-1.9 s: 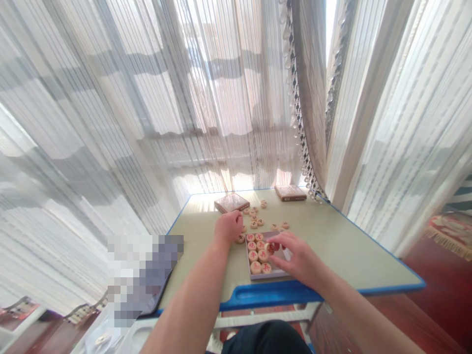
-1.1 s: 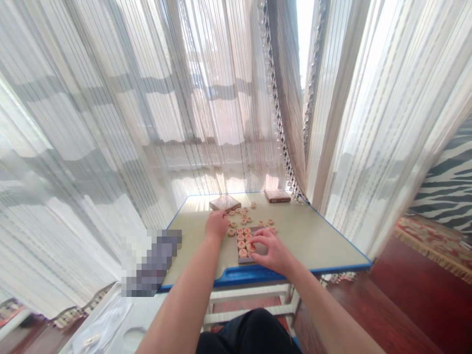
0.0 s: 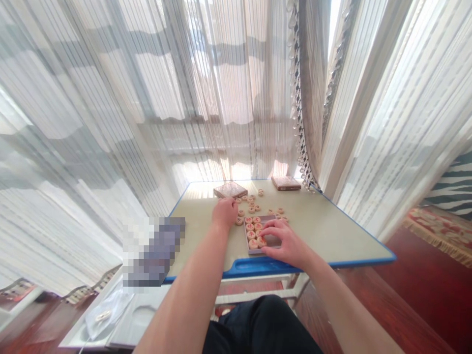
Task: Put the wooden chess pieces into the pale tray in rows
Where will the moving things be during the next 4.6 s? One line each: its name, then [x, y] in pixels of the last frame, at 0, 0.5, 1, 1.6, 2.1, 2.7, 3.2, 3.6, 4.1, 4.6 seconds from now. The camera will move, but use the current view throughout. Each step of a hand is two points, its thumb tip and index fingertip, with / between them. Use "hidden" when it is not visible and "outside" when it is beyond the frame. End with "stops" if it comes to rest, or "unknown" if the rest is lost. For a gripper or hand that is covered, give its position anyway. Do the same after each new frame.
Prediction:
right hand: [265, 250]/[261, 239] [265, 247]/[261, 239] [271, 241]/[270, 245] [271, 244]/[267, 246] [270, 242]/[266, 244] [271, 242]/[267, 247] [268, 236]/[264, 236] stops

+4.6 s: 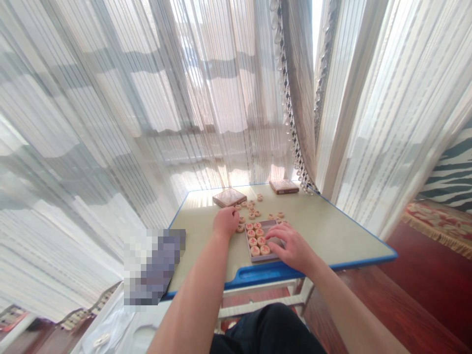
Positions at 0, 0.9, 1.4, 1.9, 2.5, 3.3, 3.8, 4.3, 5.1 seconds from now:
left hand: [235, 212]/[237, 217] [235, 212]/[237, 217] [234, 211]/[237, 216] [231, 212]/[236, 212] [235, 210]/[237, 211] [240, 206]/[241, 206] [238, 207]/[240, 206] [222, 206]/[228, 205] [235, 213]/[237, 212]
right hand: [271, 243]/[266, 243] [271, 234]/[269, 230] [270, 235]/[268, 230] [267, 237]/[265, 232] [280, 209]/[278, 205] [257, 207]/[254, 197] [254, 207]/[250, 203] [261, 201]/[257, 201] [263, 205]/[267, 206]

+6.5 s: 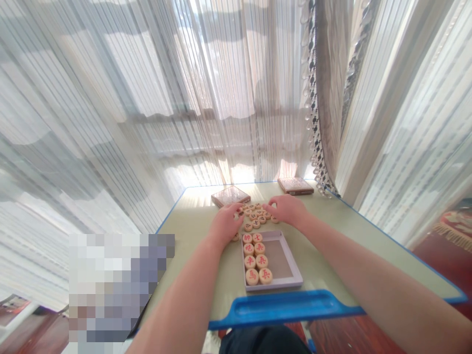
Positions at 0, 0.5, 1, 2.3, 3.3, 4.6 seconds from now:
wooden chess piece with black character: hidden hidden hidden [267, 216] [274, 235] [266, 237]
left hand: [243, 215]/[245, 206] [252, 211]/[250, 201] [252, 213]/[252, 203] [246, 216]/[246, 220] [245, 217]/[244, 222] [246, 219]/[244, 227]
right hand: [263, 205]/[270, 209] [256, 214]/[253, 206] [255, 214]/[254, 212] [263, 223]/[260, 220] [281, 240]/[267, 242] [272, 228]/[271, 229]

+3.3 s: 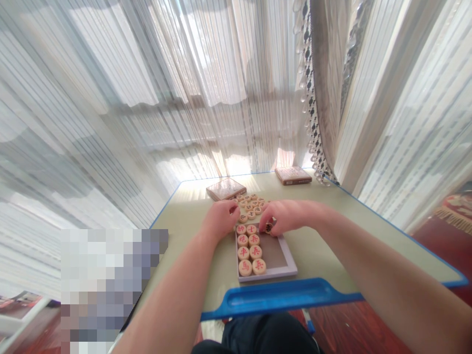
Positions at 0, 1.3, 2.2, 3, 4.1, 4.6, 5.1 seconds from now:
pale square tray: [265, 251] [265, 251] [252, 252] [248, 250] stops
bunch of wooden chess pieces: [252, 206] [252, 206] [252, 206] [245, 209] stops
left hand: [238, 209]/[238, 215] [239, 212]/[237, 220] [222, 203]/[224, 210] [227, 204]/[228, 212] [229, 205]/[228, 212] stops
right hand: [275, 232]/[260, 234] [265, 220]/[264, 221] [259, 222]/[263, 227] [249, 204]/[247, 204] [248, 214]/[244, 214] [249, 209]/[246, 209] [260, 206]/[251, 209]

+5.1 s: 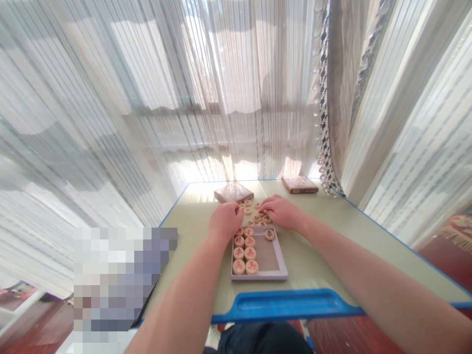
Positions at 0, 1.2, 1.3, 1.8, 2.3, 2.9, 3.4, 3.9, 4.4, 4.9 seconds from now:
wooden chess piece with black character: hidden [269, 217] [269, 220] [267, 232] [270, 240] [273, 239] [273, 239] [272, 245] [272, 245] [272, 241]
right hand: [269, 211]/[260, 214] [266, 221]/[260, 217] [267, 227]/[258, 222] [271, 237]/[265, 239] [275, 248]/[268, 250] [279, 247]/[274, 248] [279, 246]/[274, 246] [274, 232]/[269, 236] [273, 232]/[267, 237] [274, 243]/[269, 247]

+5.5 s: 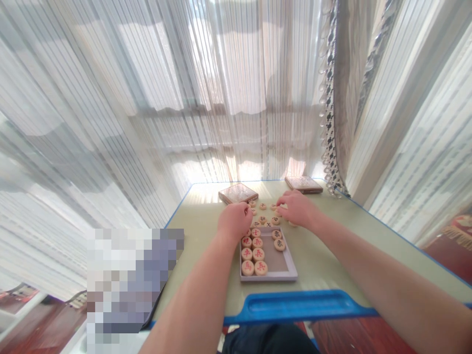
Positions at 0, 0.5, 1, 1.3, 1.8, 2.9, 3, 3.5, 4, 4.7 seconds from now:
right hand: [279, 207]/[278, 208] [287, 204]/[285, 207] [279, 205]/[276, 204] [274, 206]/[270, 204] [276, 213]/[266, 218] [275, 214]/[268, 214] [275, 214]/[267, 214] [273, 216]/[268, 216] [272, 203]/[268, 202] [277, 203]/[267, 199]

